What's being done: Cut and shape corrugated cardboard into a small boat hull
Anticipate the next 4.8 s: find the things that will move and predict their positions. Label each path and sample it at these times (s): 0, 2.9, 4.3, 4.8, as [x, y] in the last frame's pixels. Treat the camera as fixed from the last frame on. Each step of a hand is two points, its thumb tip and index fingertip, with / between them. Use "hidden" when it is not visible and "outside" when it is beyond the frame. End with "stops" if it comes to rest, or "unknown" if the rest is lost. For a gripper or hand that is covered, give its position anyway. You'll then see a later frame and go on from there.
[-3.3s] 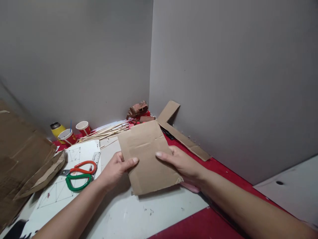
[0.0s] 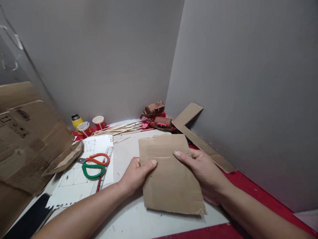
small square cardboard piece: [170, 174] [107, 137] [115, 141] [115, 141]
L-shaped cardboard strip: [195, 138] [181, 128] [168, 165] [159, 151]
left hand: [159, 161]/[163, 162] [108, 138]/[109, 138] [140, 142]/[139, 136] [160, 158]/[159, 152]
right hand: [173, 153]/[166, 152] [188, 139]/[185, 140] [182, 166]/[170, 170] [167, 170]/[159, 160]

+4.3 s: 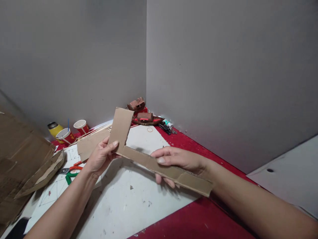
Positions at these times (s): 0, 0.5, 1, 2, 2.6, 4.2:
L-shaped cardboard strip: [144, 160] [136, 149] [130, 149] [129, 154] [124, 145] [122, 144]
left hand: [120, 143]/[120, 136] [140, 155]/[140, 148] [129, 152]/[132, 142] [127, 147]/[129, 148] [118, 138]/[117, 141] [129, 146]/[132, 140]
right hand: [158, 158]/[150, 164] [147, 165]/[141, 157] [148, 174]/[140, 149] [147, 172]/[145, 180] [152, 166]/[149, 167] [154, 179]/[143, 176]

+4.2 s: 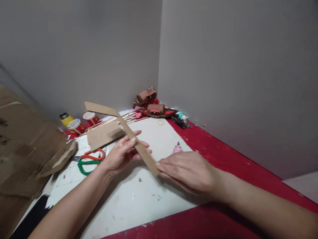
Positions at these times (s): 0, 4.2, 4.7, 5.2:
L-shaped cardboard strip: [132, 136] [157, 127] [158, 128] [168, 128]
large creased cardboard sheet: [25, 146] outside outside hidden
left hand: [138, 138]/[142, 132] outside outside outside
right hand: [167, 174]/[154, 171] [176, 129]/[175, 129] [177, 129]/[178, 129] [188, 113]/[181, 120]

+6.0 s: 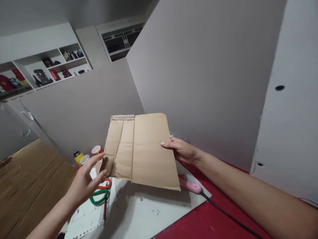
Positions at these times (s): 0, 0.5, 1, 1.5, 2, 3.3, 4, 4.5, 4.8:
large creased cardboard sheet: [141, 149] [138, 172] [145, 164] [148, 171] [147, 174] [105, 119] [74, 118] [68, 122] [71, 125]
green and orange scissors: [100, 191] [100, 191] [100, 191] [100, 191] [100, 191] [100, 191] [109, 190] [114, 189] [131, 181]
left hand: [105, 169]/[104, 155] [108, 162]/[112, 157] [118, 153]/[120, 152] [114, 152]/[112, 150] [112, 152]/[111, 152] [93, 150]/[93, 149] [81, 146]/[80, 148] stops
right hand: [160, 145]/[154, 145] [158, 149]/[152, 153] [162, 143]/[155, 146] [159, 150]/[155, 154] [158, 153]/[154, 158] [158, 127]/[155, 133] unknown

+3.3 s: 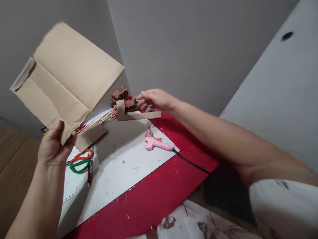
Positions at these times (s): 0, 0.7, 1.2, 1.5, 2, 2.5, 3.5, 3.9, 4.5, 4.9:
large creased cardboard sheet: [67, 80] outside outside outside outside [10, 68] [53, 74] [54, 74] [63, 73] [73, 84]
green and orange scissors: [79, 161] [77, 165] [76, 168] [92, 160] [98, 149] [114, 142] [112, 134] [115, 133] [119, 137] [117, 137]
left hand: [59, 124]/[57, 122] [32, 118]/[32, 121] [32, 119]/[29, 121] [36, 120]/[33, 122] [36, 119]/[32, 122] [47, 115]/[41, 118] [71, 118]/[70, 114] [74, 120]/[74, 114] [75, 121]/[74, 113] [74, 123]/[73, 111]

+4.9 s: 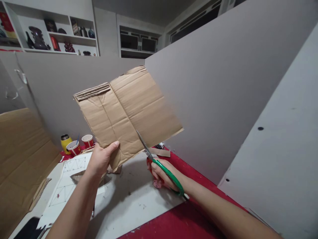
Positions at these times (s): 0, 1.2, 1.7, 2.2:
large creased cardboard sheet: [127, 115] [131, 119] [132, 119] [141, 122]
green and orange scissors: [154, 163] hidden hidden [163, 167]
left hand: [120, 141]/[115, 130] [122, 143]/[118, 131] [124, 144]/[119, 132] [132, 147]/[127, 136]

